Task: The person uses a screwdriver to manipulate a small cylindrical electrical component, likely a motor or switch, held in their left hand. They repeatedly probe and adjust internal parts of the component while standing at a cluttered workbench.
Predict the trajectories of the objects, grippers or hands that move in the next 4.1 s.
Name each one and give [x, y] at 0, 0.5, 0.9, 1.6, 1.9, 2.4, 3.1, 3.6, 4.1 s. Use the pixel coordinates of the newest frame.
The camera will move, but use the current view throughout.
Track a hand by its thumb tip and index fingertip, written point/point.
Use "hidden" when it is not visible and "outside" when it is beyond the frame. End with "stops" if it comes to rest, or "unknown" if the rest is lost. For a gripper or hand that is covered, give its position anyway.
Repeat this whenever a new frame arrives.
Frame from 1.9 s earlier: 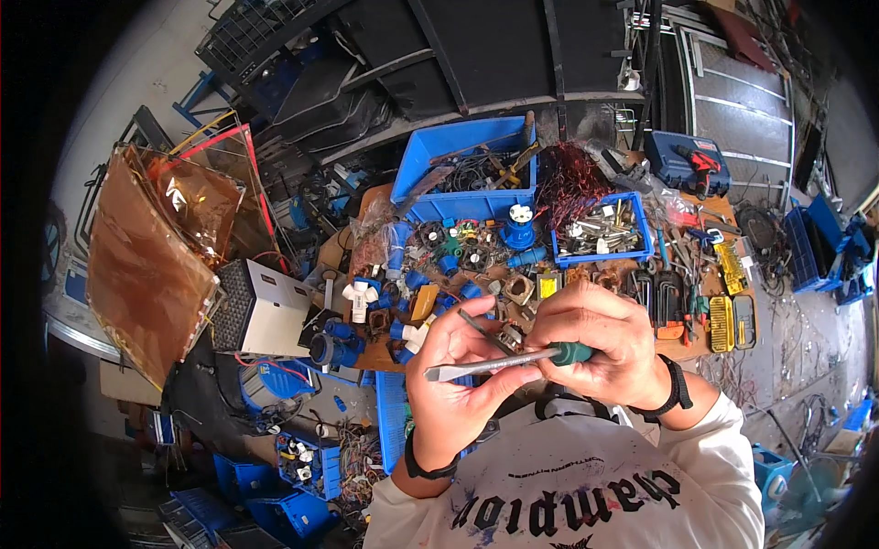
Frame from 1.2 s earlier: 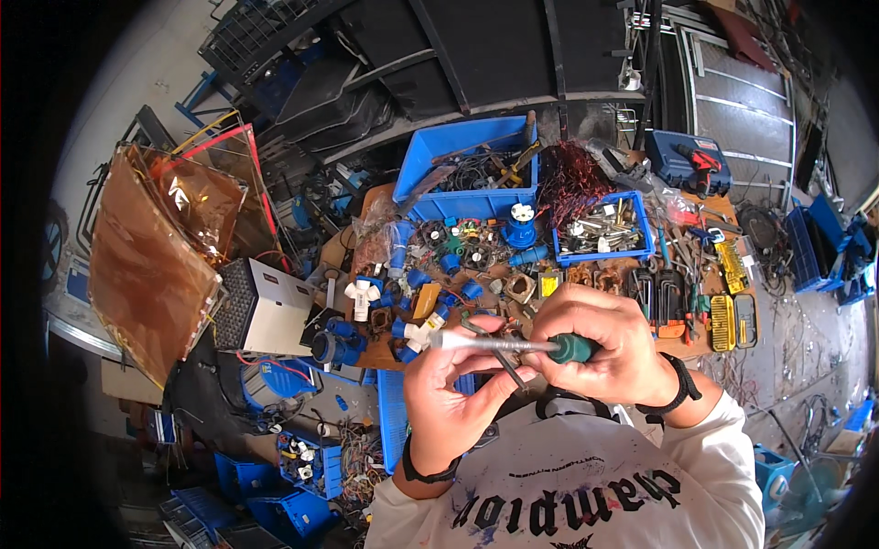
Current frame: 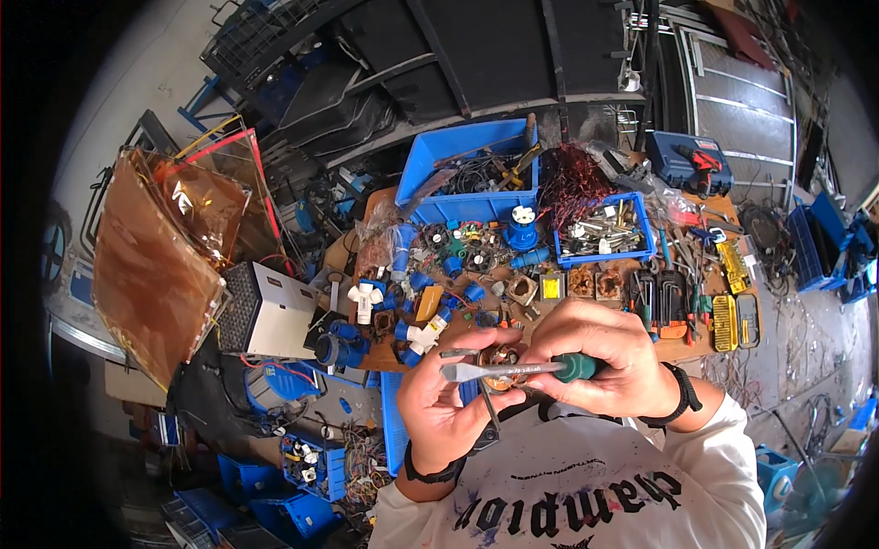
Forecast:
green-handled flathead screwdriver: [533, 368] [531, 379] [534, 379] [531, 377] [536, 330] [569, 280] [401, 473] [375, 488] [362, 493]
small copper-wound motor with metal arms: [500, 365] [503, 367] [505, 364] [504, 362] [502, 355] [458, 342] [395, 354] [392, 357] [388, 361]
left hand: [523, 393]/[488, 333] [524, 396]/[494, 335] [524, 391]/[495, 329] [524, 395]/[491, 326] [522, 391]/[488, 313] [460, 366]/[451, 301] [380, 389]/[389, 322] [375, 378]/[380, 319] [395, 359]/[371, 317]
right hand: [539, 383]/[535, 360] [536, 384]/[537, 365] [533, 380]/[536, 362] [534, 385]/[536, 364] [532, 377]/[533, 331] [546, 355]/[547, 309] outside/[449, 517] outside/[432, 537] outside/[441, 536]

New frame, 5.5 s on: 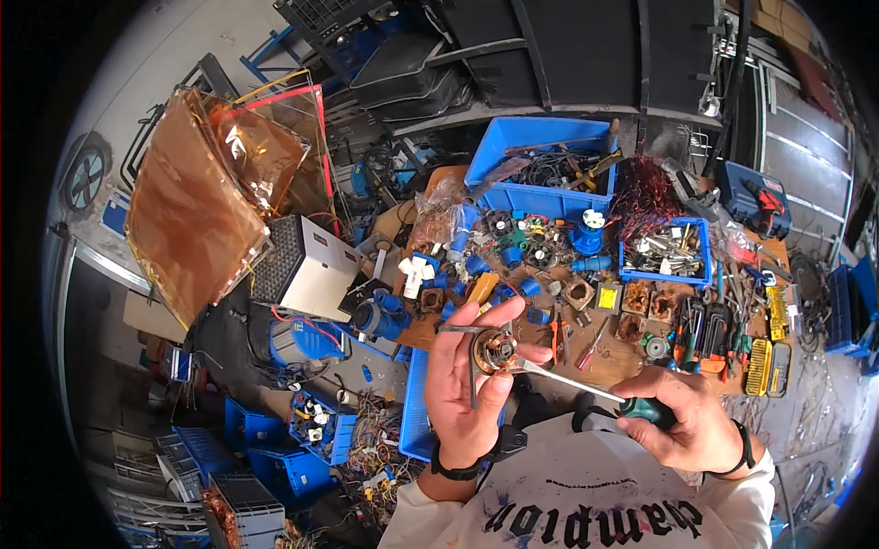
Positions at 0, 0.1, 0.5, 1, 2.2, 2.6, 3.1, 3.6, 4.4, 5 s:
green-handled flathead screwdriver: [602, 394] [602, 393] [606, 391] [617, 392] [594, 394] [584, 386] [589, 381] [590, 364] [585, 381] [591, 374]
small copper-wound motor with metal arms: [493, 350] [494, 348] [499, 346] [502, 350] [493, 346] [491, 336] [492, 329] stops
left hand: [508, 374]/[469, 300] [510, 371]/[471, 298] [516, 364]/[487, 310] [521, 367]/[483, 305] [513, 359]/[486, 316] [511, 348]/[479, 305] [512, 338]/[484, 299] [511, 334]/[480, 290] [508, 337]/[475, 295] [514, 331]/[482, 290]
right hand: [627, 425]/[620, 392] [627, 424]/[620, 390] [632, 423]/[622, 390] [648, 425]/[638, 395] [616, 428]/[607, 400] [604, 418]/[594, 393] [607, 415]/[598, 387] [611, 398]/[600, 369] [603, 405]/[586, 392] [607, 404]/[599, 379]

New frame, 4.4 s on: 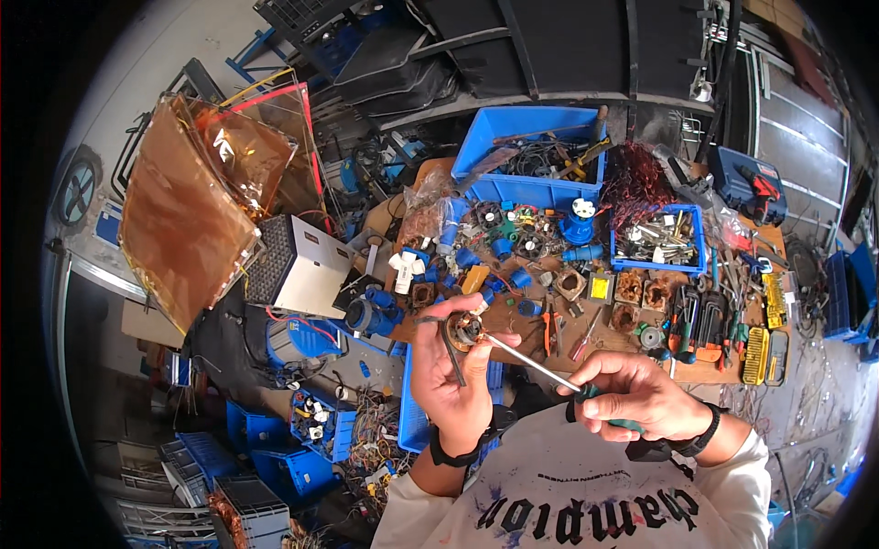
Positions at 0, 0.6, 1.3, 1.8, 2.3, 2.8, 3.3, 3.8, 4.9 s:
green-handled flathead screwdriver: [566, 383] [572, 376] [573, 377] [588, 381] [588, 393] [583, 387] [573, 380] [581, 384] [603, 341]
small copper-wound motor with metal arms: [464, 331] [466, 328] [471, 323] [481, 329] [476, 341] [480, 333] [472, 324] [475, 328] [550, 340]
left hand: [484, 340]/[449, 299] [489, 336]/[455, 294] [478, 341]/[455, 283] [485, 348]/[470, 286] [493, 360]/[455, 297] [503, 347]/[471, 299] [495, 334]/[464, 291] [478, 354]/[454, 279] [560, 369]/[540, 301]
right hand: [585, 407]/[568, 394] [589, 407]/[580, 381] [591, 411]/[582, 381] [607, 418]/[600, 385] [611, 426]/[602, 396] [599, 420]/[595, 389] [593, 406]/[572, 388] [599, 419]/[591, 387] [602, 378]/[611, 348]

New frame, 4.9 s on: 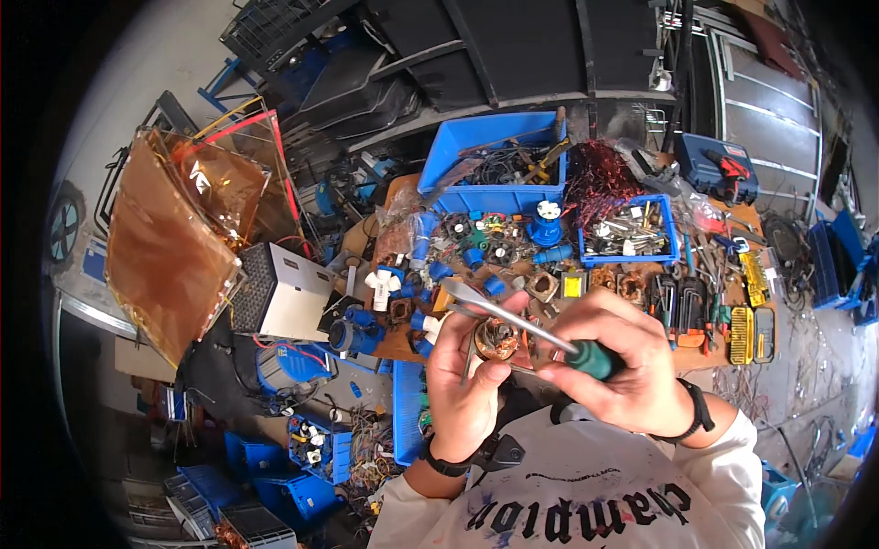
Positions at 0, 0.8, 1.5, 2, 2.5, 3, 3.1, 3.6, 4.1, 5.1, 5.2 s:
green-handled flathead screwdriver: [547, 336] [545, 317] [554, 305] [555, 318] [554, 314] [524, 333] [523, 331] [511, 324] [500, 325] [482, 346] [484, 339]
small copper-wound motor with metal arms: [496, 339] [508, 334] [512, 339] [508, 342] [515, 347] [501, 363] [499, 364] [490, 363] [493, 346] stops
left hand: [505, 366]/[486, 303] [515, 358]/[500, 297] [506, 356]/[509, 299] [507, 371]/[486, 300] [496, 430]/[485, 298] [500, 384]/[488, 329] [499, 386]/[483, 338] [490, 384]/[469, 346] [485, 365]/[478, 301] [481, 352]/[479, 309] [478, 352]/[475, 304]
right hand: [551, 372]/[554, 342] [538, 349]/[546, 330] [539, 356]/[545, 337] [538, 361]/[548, 339] [546, 360]/[554, 335] [537, 373]/[540, 347] [534, 375]/[538, 349] [528, 370]/[530, 341] stops

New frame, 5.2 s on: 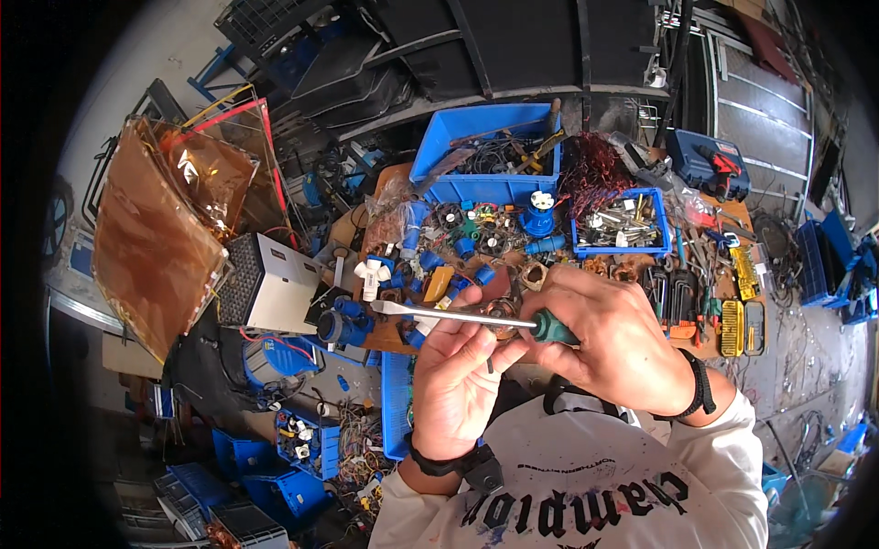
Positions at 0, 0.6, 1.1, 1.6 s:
green-handled flathead screwdriver: [494, 321] [525, 305] [515, 321] [535, 309]
left hand: [486, 336]/[481, 287] [493, 330]/[483, 280] [493, 334]/[479, 287] [510, 339]/[477, 322]
right hand: [543, 347]/[543, 320] [540, 330]/[545, 309] [541, 337]/[539, 310] [527, 339]/[539, 306]

